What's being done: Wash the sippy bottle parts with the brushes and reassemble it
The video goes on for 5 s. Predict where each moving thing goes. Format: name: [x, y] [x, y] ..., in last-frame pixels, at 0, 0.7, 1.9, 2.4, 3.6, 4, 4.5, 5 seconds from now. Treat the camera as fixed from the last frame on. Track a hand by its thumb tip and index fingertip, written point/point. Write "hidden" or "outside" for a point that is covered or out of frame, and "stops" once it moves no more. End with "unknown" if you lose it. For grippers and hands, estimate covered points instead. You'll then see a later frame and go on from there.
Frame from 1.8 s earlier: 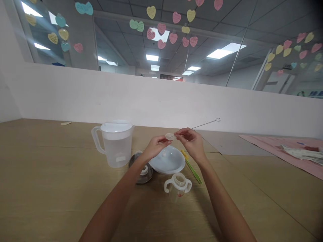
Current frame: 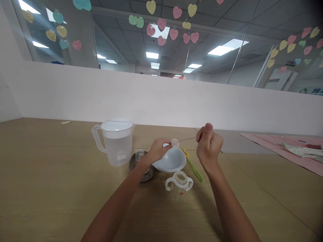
thin wire straw brush: [188, 139] hidden hidden [178, 148] hidden hidden hidden [164, 162]
clear straw with round disc: [174, 143] [177, 140] [172, 143] [167, 161] [185, 155] [184, 158] [177, 167] [173, 173]
clear sippy bottle with white handles: [179, 184] [179, 184] [179, 184] [179, 184] [179, 184] [180, 185] [174, 181] [172, 181]
left hand: [173, 145]/[176, 146] [178, 141]/[182, 145] [169, 144]/[171, 144] [163, 160]/[167, 162] [188, 181]/[188, 171] [180, 184]/[185, 175] [173, 179]/[176, 171] [148, 165]/[147, 162]
right hand: [211, 125]/[198, 143] [181, 130]/[179, 145] unknown

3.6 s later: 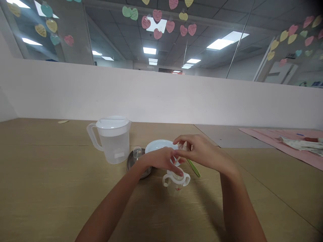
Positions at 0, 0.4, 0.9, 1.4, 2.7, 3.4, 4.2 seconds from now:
clear straw with round disc: [179, 151] [179, 155] [172, 164] [168, 170] [168, 170] [168, 170] hidden
clear sippy bottle with white handles: [176, 182] [176, 181] [170, 178] [167, 177] stops
white screw collar ring: [142, 167] [142, 167] [142, 167] [142, 167] [173, 142] [175, 150] [177, 159]
clear silicone nipple: hidden hidden hidden [141, 162] [171, 137] [173, 138] hidden
left hand: [183, 177]/[183, 167] [176, 180]/[181, 171] [169, 176]/[173, 167] [145, 162]/[144, 160] [167, 138]/[165, 142] [165, 151]/[164, 147] [169, 169]/[170, 165]
right hand: [176, 151]/[174, 148] [178, 149]/[178, 143] [172, 157]/[171, 153] [168, 163]/[166, 154] [166, 140]/[162, 134] [167, 136]/[170, 143] [168, 148]/[175, 156]

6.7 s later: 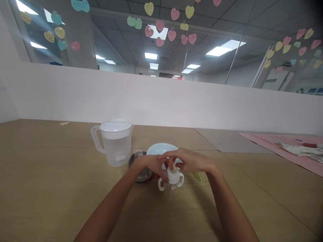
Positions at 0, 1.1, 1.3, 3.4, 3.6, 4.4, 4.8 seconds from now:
clear dome bottle cap: [139, 155] [139, 155] [139, 155] [143, 145] [162, 150] [173, 163] [173, 167]
left hand: [168, 185]/[171, 169] [166, 188]/[170, 176] [165, 188]/[169, 176] [148, 151]/[149, 142] [165, 156]/[167, 145] [174, 177]/[174, 159] [173, 179]/[177, 150]
right hand: [180, 167]/[159, 160] [169, 165]/[174, 167] [176, 167]/[171, 168] [167, 162]/[171, 159] [172, 165]/[176, 159] [182, 176]/[182, 172] [183, 176]/[178, 167]

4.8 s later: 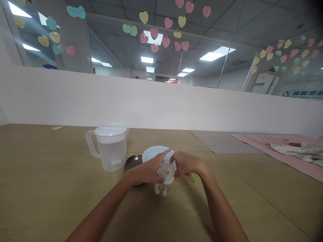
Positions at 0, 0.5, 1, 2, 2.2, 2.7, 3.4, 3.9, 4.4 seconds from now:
clear straw with round disc: hidden hidden hidden hidden hidden hidden hidden [160, 167] [150, 167]
white screw collar ring: [167, 177] [165, 180] [162, 180] [162, 178] [162, 178] [162, 180] [163, 177] [163, 155] [154, 157]
clear silicone nipple: hidden hidden hidden [163, 172] [162, 171] [164, 173] [164, 170] [166, 149] [156, 153]
clear dome bottle cap: [167, 170] [164, 172] [161, 171] [163, 161] [161, 161] [154, 163] stops
left hand: [168, 182]/[172, 153] [162, 195]/[155, 169] [164, 193]/[160, 172] [164, 193]/[160, 171] [164, 192]/[161, 172] [164, 194]/[161, 172] [165, 195]/[161, 173] [163, 195]/[159, 172] [152, 187]/[153, 174]
right hand: [178, 178]/[173, 170] [163, 183]/[158, 167] [156, 178]/[158, 172] [160, 161]/[162, 161] [157, 164]/[163, 170] [165, 184]/[156, 176] [168, 167]/[162, 170] [169, 146]/[166, 144] [160, 150]/[158, 147]

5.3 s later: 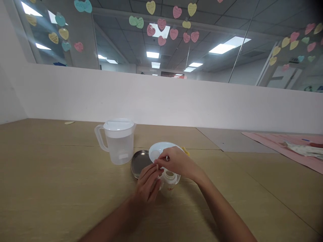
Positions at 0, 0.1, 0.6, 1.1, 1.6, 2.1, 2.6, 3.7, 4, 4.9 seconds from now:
clear straw with round disc: [162, 147] [163, 146] [165, 140] [168, 157] [167, 159] [167, 161] [167, 161] hidden hidden hidden
clear silicone nipple: hidden hidden hidden hidden hidden hidden hidden [152, 163] [154, 164] [170, 157]
left hand: [157, 181]/[163, 171] [158, 182]/[163, 171] [162, 182]/[164, 165] [164, 183]/[168, 172] [160, 178]/[163, 167] [156, 173]/[161, 167] [155, 172]/[158, 160] [154, 170]/[153, 161] [154, 171]/[154, 163] [155, 166]/[152, 157]
right hand: [157, 161]/[162, 170] [157, 161]/[161, 171] [169, 148]/[168, 152] [172, 158]/[171, 160] [165, 151]/[158, 150] [169, 147]/[162, 146] [171, 145]/[163, 146] [151, 164]/[146, 165] [152, 163]/[146, 166] [170, 161]/[167, 155]

